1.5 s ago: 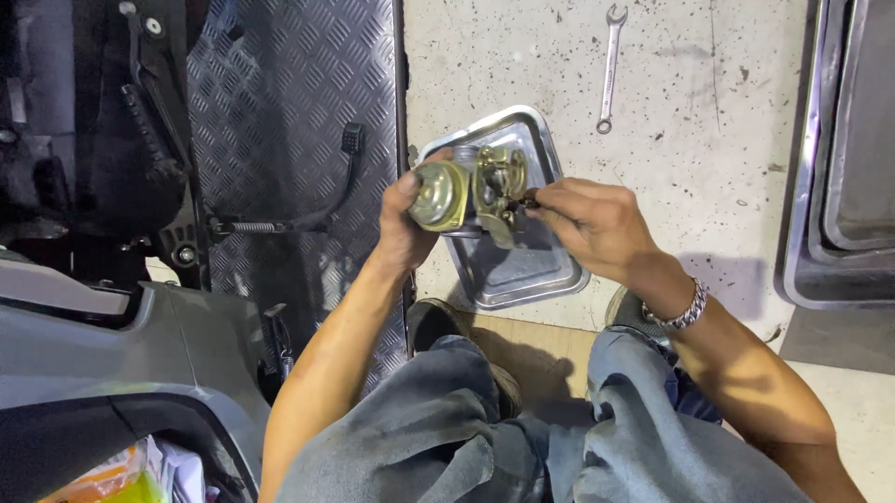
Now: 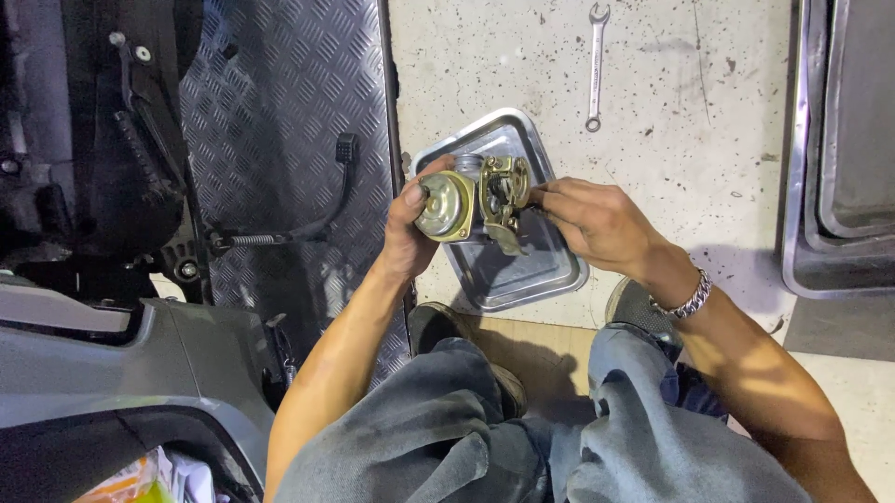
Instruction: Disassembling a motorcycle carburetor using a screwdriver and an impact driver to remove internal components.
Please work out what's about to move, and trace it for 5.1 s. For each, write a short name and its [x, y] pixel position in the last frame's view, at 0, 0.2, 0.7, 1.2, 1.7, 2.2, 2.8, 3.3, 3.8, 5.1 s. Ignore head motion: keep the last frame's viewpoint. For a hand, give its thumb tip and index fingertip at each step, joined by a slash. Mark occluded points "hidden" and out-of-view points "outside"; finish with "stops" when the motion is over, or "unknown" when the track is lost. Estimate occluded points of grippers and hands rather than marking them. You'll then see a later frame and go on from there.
carburetor body with brass cap: [470, 201] [462, 200] [424, 202] [438, 206] [427, 199] [469, 204] [474, 207] [479, 216] [464, 216] [438, 207]
red-handled screwdriver: [537, 204] [532, 205] [535, 207] [576, 168] [592, 194] [592, 191] [590, 192] [546, 214] [537, 219] [651, 154]
left hand: [416, 193]/[454, 158] [406, 194]/[451, 156] [362, 198]/[406, 166] [384, 200]/[413, 167] [362, 187]/[412, 151] [411, 193]/[453, 157] [420, 205]/[470, 159] [431, 219]/[486, 172] [417, 212]/[470, 169] [399, 210]/[429, 173]
right hand: [546, 203]/[537, 210] [539, 206]/[537, 203] [492, 208]/[495, 194] [493, 212]/[489, 204] [502, 189]/[506, 183] [509, 207]/[512, 182] [498, 219]/[503, 180] [565, 213]/[560, 210] [550, 225]/[545, 225] [641, 161]/[650, 165]

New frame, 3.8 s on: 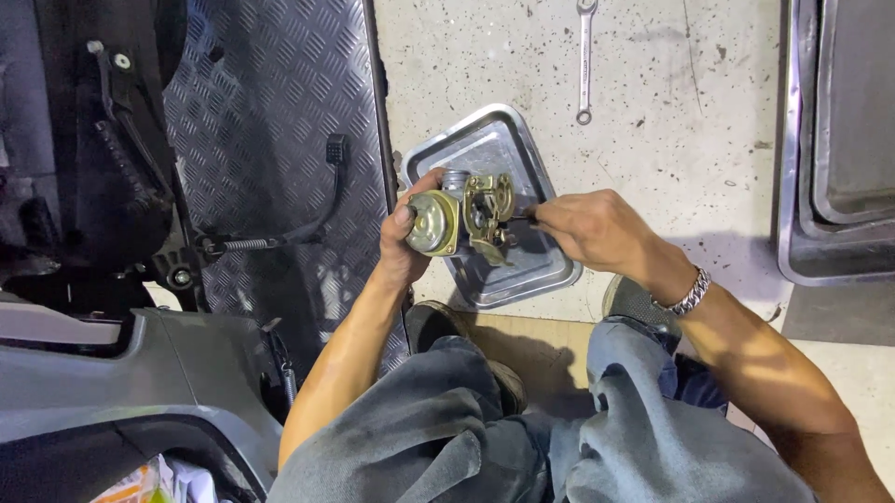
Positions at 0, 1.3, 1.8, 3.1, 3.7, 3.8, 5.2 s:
carburetor body with brass cap: [456, 217] [431, 208] [496, 195] [473, 192] [413, 184] [411, 183] [404, 229]
float bowl with yellow-green interior: hidden hidden hidden [533, 208] [535, 178] [537, 172] [494, 166]
red-handled screwdriver: [531, 218] [643, 150] [683, 188] stops
left hand: [408, 214]/[461, 169] [392, 213]/[421, 174] [480, 195]/[482, 164] [483, 234]/[443, 165] [433, 209]/[395, 164] [431, 209]/[393, 165] [385, 231]/[394, 218]
right hand: [544, 223]/[539, 224] [634, 157]/[643, 161] [534, 158]/[502, 170] [535, 171]/[509, 183] [545, 145]/[520, 162] [548, 140]/[527, 155] [481, 154]/[479, 142]

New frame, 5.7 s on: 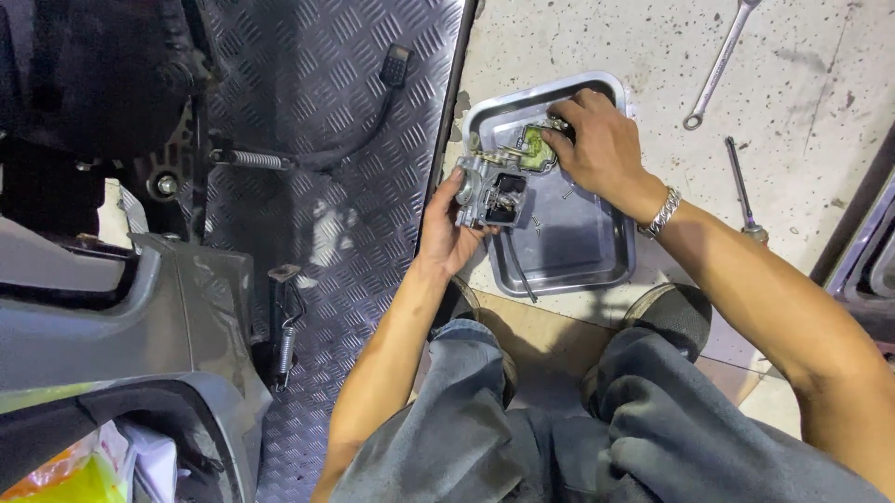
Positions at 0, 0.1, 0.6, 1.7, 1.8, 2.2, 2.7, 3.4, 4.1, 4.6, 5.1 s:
carburetor body with brass cap: [489, 194] [498, 199] [536, 218] [560, 216] [562, 231] [526, 221] [511, 213] [500, 203] [490, 199] [494, 204] [501, 211]
float bowl with yellow-green interior: [538, 145] [539, 146] [510, 145] stops
red-handled screwdriver: [748, 221] [748, 221] [748, 221] [748, 221] [748, 221] [748, 221] [700, 243] [617, 288] [621, 296] [615, 310] [608, 316]
left hand: [458, 175]/[487, 168] [467, 173]/[505, 172] [499, 189]/[528, 206] [489, 237]/[518, 228] [491, 234]/[531, 219] [507, 234]/[494, 201] [486, 232]/[484, 220] [473, 210]/[491, 192] [474, 211]/[474, 179] [480, 218]/[474, 178] [484, 224]/[479, 191]
right hand: [547, 133]/[554, 114] [552, 136]/[563, 93] [568, 194]/[562, 181] [579, 241]/[595, 208] [555, 266]/[574, 249] [609, 263]/[617, 230] [678, 261]/[690, 237] [627, 319]/[626, 283] [640, 325]/[632, 306] [635, 322]/[630, 350] [626, 330]/[604, 336]

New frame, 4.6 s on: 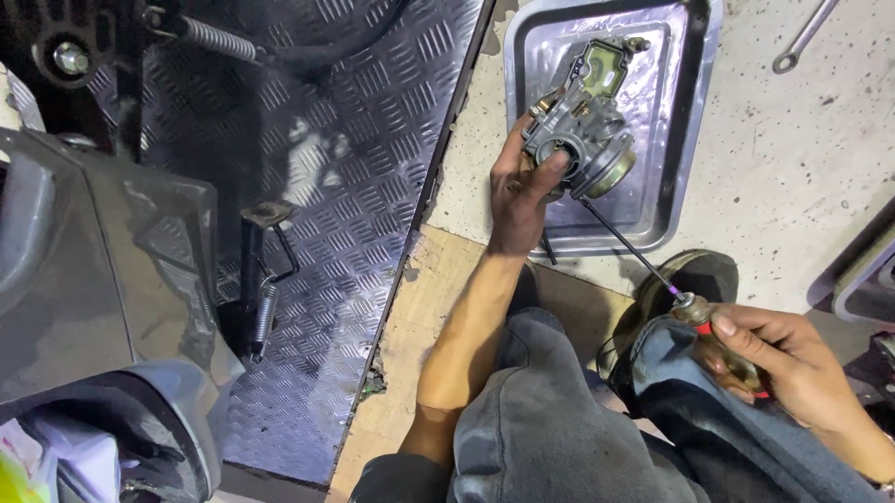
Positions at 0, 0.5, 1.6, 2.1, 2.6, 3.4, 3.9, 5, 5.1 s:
carburetor body with brass cap: [578, 145] [574, 157] [559, 148] [547, 159] [542, 157] [647, 189] [805, 263] [877, 325] [878, 327]
red-handled screwdriver: [681, 298] [674, 305] [668, 301] [657, 304] [646, 300] [837, 336] [852, 440] outside outside
left hand: [563, 164]/[547, 103] [552, 171]/[543, 124] [533, 169]/[530, 113] [522, 184]/[511, 126] [520, 174]/[520, 125] [614, 231]/[567, 84] outside/[781, 89] [837, 282]/[845, 236] [834, 282]/[853, 249]
right hand: [720, 320]/[702, 351] [709, 329]/[672, 330] [724, 341]/[674, 318] [709, 333]/[664, 321] [691, 337]/[653, 316] outside outside outside outside

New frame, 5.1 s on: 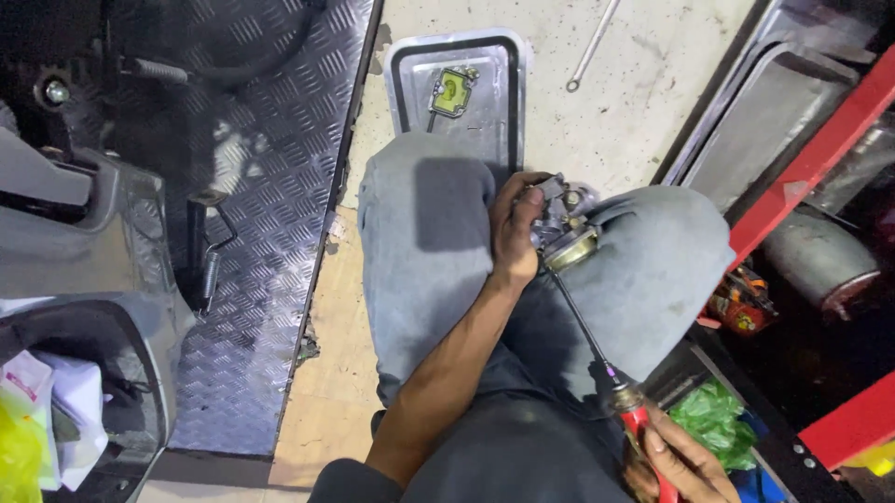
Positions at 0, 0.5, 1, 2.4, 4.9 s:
carburetor body with brass cap: [562, 222] [569, 223] [568, 224] [563, 273] [479, 185]
red-handled screwdriver: [617, 380] [621, 386] [627, 385] [645, 435] [742, 148]
left hand: [537, 199]/[551, 184] [541, 195]/[556, 185] [538, 196]/[551, 185] [539, 249]/[563, 229] [455, 174]/[461, 145]
right hand: [651, 453]/[628, 400] [648, 451]/[634, 404] [641, 449]/[656, 413] outside/[662, 455] [682, 157]/[700, 139]

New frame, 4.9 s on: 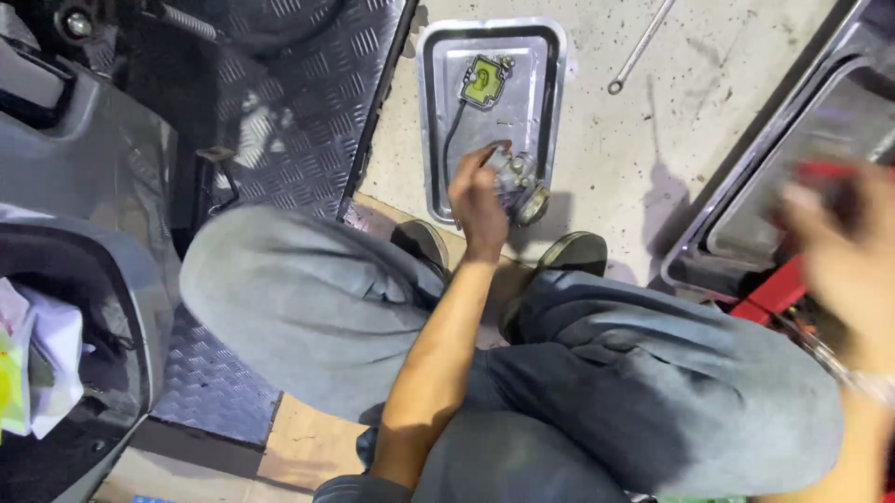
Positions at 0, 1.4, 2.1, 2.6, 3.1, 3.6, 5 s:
carburetor body with brass cap: [515, 184] [524, 186] [735, 101] stops
red-handled screwdriver: [818, 173] [660, 155] stops
left hand: [491, 170]/[502, 143] [502, 171]/[511, 155] [508, 160]/[515, 153] unknown
right hand: [745, 180]/[768, 162] [555, 183]/[567, 155] [607, 185]/[612, 164] unknown

